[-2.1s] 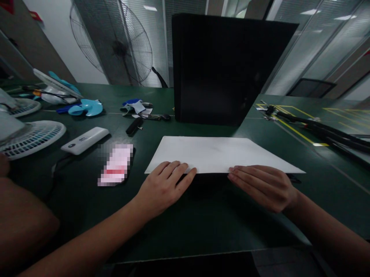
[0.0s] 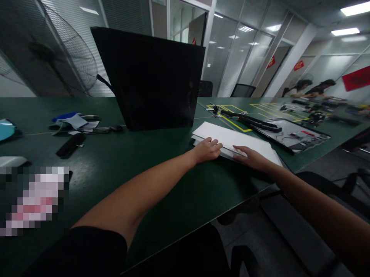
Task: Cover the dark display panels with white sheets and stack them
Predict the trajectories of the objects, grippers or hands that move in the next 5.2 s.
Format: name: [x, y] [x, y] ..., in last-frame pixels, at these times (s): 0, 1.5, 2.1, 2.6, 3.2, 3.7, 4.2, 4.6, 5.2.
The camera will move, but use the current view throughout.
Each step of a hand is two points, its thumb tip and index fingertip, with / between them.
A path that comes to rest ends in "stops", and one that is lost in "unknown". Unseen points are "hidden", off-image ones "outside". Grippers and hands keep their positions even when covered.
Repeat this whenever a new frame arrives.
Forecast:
dark display panel: [236, 149] [163, 174] stops
translucent white sheet: [237, 143] hidden [163, 170] [165, 171] [168, 174] stops
translucent white sheet: hidden [239, 138] [239, 138] [239, 138] [239, 138] [235, 134] [224, 133] [191, 165] [180, 170]
left hand: [218, 151]/[215, 152] [118, 212]/[139, 193] [120, 217]/[133, 206] [119, 219]/[132, 208] [108, 227]/[122, 206] [108, 226]/[122, 205] [110, 226]/[119, 202] [110, 223]/[96, 188] [99, 221]/[103, 191]

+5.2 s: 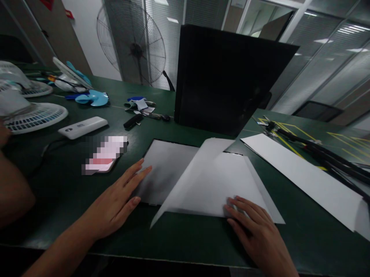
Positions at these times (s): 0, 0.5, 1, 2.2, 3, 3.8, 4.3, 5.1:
translucent white sheet: [217, 181] [198, 174] [200, 175] [192, 175] hidden hidden hidden hidden
opaque white sheet: [304, 172] [304, 172] [304, 172] [265, 178] [200, 178] [196, 176] stops
translucent white sheet: hidden hidden hidden [309, 179] [309, 179] [309, 179] [304, 175] [272, 160]
left hand: [140, 196]/[149, 171] [131, 201]/[132, 161] [145, 196]/[149, 179] [148, 200]/[149, 173] [141, 191]/[142, 165] [146, 196]/[148, 173] [146, 197]/[149, 174] [149, 204]/[148, 171]
right hand: [233, 222]/[224, 208] [203, 212]/[203, 196] [222, 208]/[220, 193] [274, 211]/[268, 200] [235, 220]/[221, 207] [248, 206]/[254, 196] [287, 181]/[298, 176] [282, 201]/[279, 188]

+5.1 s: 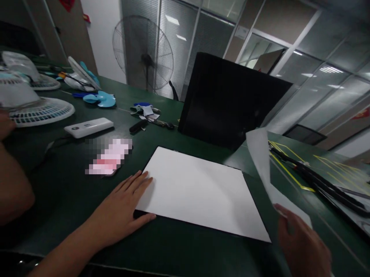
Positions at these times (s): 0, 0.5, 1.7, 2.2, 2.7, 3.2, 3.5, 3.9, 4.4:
translucent white sheet: [271, 177] [214, 188] [199, 185] [199, 188] [197, 187] [196, 183] [198, 182] [195, 181] [194, 179]
left hand: [153, 213]/[154, 178] [153, 213]/[153, 173] [153, 214]/[151, 181] [153, 214]/[156, 182] [151, 216]/[157, 183] [157, 219]/[164, 188] [158, 216]/[162, 189] [157, 215]/[166, 184] [158, 217]/[167, 184]
right hand: [280, 218]/[276, 205] [235, 227]/[225, 217] [238, 223]/[244, 209] [222, 231]/[223, 209] [223, 232]/[219, 209] [225, 226]/[220, 207] [219, 238]/[214, 210] [219, 230]/[213, 203] [225, 228]/[209, 217]

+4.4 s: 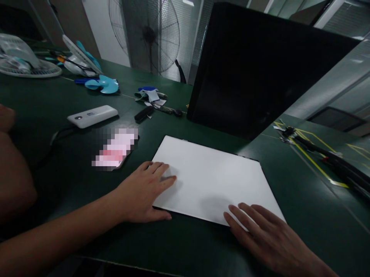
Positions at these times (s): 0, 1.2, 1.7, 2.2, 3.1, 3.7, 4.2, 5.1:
dark display panel: hidden [222, 179] [301, 239] [348, 233] [312, 213] [239, 199] [229, 177] [217, 158]
translucent white sheet: [211, 179] [230, 177] [342, 258] outside [337, 200] [338, 198] [319, 181] [232, 152]
left hand: [169, 216]/[177, 179] [164, 200]/[181, 198] [224, 215]/[222, 214] unknown
right hand: [246, 233]/[226, 219] [286, 259]/[255, 233] unknown

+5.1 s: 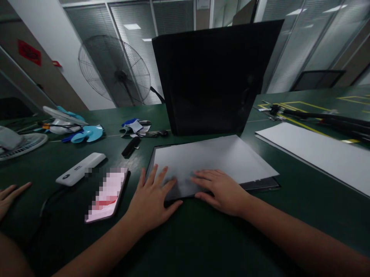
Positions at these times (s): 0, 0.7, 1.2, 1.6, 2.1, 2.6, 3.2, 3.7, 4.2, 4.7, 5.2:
translucent white sheet: hidden hidden hidden [323, 156] [323, 156] [323, 156] [332, 163] [241, 171] [211, 169] [204, 166] [206, 165]
opaque white sheet: [318, 152] [336, 158] [306, 171] [221, 169] [205, 165] [203, 166] [204, 166] [204, 166] [204, 166] hidden hidden
translucent white sheet: [208, 162] [208, 169] [208, 169] hidden hidden hidden hidden hidden hidden hidden hidden
left hand: [179, 202]/[177, 180] [178, 198]/[172, 176] [176, 191]/[170, 172] [172, 185]/[165, 167] [170, 186]/[163, 175] [167, 186]/[163, 174] [171, 186]/[167, 171] [167, 180]/[163, 168] [158, 175]/[148, 158] [161, 180]/[163, 173] [164, 183]/[163, 173]
right hand: [197, 196]/[191, 180] [283, 148]/[287, 149] [251, 150]/[252, 150] [195, 200]/[189, 196] [248, 154]/[253, 155] [250, 150]/[256, 153] [290, 150]/[291, 152] [209, 180]/[209, 179] [201, 193]/[192, 190] [233, 155]/[231, 150] [269, 148]/[271, 140]

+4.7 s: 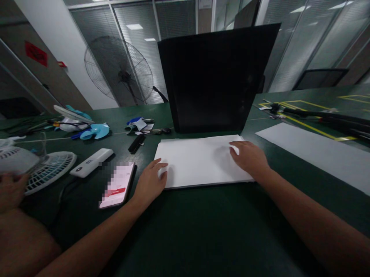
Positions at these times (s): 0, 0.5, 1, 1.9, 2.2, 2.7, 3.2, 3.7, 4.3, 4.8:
translucent white sheet: [317, 151] [321, 154] [331, 158] [207, 159] [205, 160] [204, 161] [204, 161] [206, 160] [204, 158] [199, 154]
left hand: [165, 172]/[167, 166] [168, 175]/[167, 166] [167, 175]/[165, 165] [169, 173]/[161, 159] [167, 172]/[166, 166] [170, 172]/[165, 165] [168, 172]/[166, 165] [169, 172]/[167, 164] [177, 180]/[172, 178] [175, 183]/[176, 169]
right hand: [231, 150]/[231, 146] [266, 144]/[268, 137] [286, 143]/[287, 146] [201, 182]/[193, 171] [243, 149]/[250, 147] [245, 153]/[254, 156] [222, 159]/[221, 148] [208, 190]/[198, 175] [210, 187]/[205, 187] [214, 181]/[205, 178]

